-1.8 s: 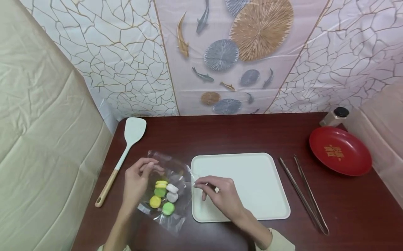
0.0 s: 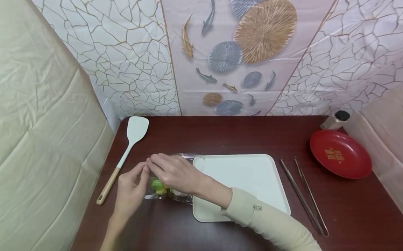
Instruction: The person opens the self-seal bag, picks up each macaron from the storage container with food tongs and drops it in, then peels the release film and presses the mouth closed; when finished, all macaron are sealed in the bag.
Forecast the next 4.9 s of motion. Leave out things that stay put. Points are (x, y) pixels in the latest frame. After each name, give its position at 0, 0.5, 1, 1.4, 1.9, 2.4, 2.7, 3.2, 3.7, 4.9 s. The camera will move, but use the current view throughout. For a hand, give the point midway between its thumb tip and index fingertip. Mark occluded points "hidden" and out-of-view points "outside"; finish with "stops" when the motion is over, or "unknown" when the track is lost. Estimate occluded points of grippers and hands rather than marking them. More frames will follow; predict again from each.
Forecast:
thin clear release film strip: hidden hidden hidden hidden hidden (169, 163) (182, 163) (218, 170) (236, 178) (292, 188)
right hand: (155, 162) (155, 165) (154, 165) (153, 167) (156, 165) (185, 163) (208, 165) (251, 173) (282, 183) (296, 176)

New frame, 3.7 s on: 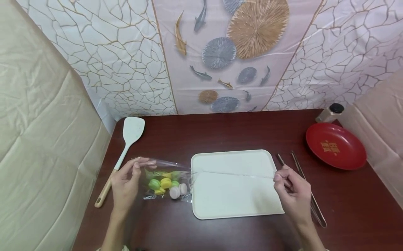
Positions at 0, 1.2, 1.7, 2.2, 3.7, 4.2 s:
thin clear release film strip: (233, 174) (289, 182) (288, 179) hidden (280, 175) (280, 175)
left hand: (148, 160) (152, 159) (157, 157) (159, 160) (144, 164) (151, 171)
right hand: (279, 178) (293, 170) (290, 158) (270, 146) (194, 160) (196, 166)

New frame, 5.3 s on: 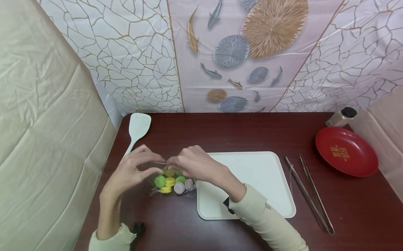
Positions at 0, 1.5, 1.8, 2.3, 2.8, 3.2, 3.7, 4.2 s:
clear self-seal bag of macarons: (173, 181) (167, 204) (162, 198) (163, 186) (164, 183) (163, 181) (167, 177) (167, 177)
left hand: (168, 167) (156, 189) (151, 170) (157, 161) (156, 159) (152, 161) (153, 159) (197, 161)
right hand: (173, 167) (193, 185) (186, 171) (192, 158) (195, 155) (193, 154) (199, 147) (276, 169)

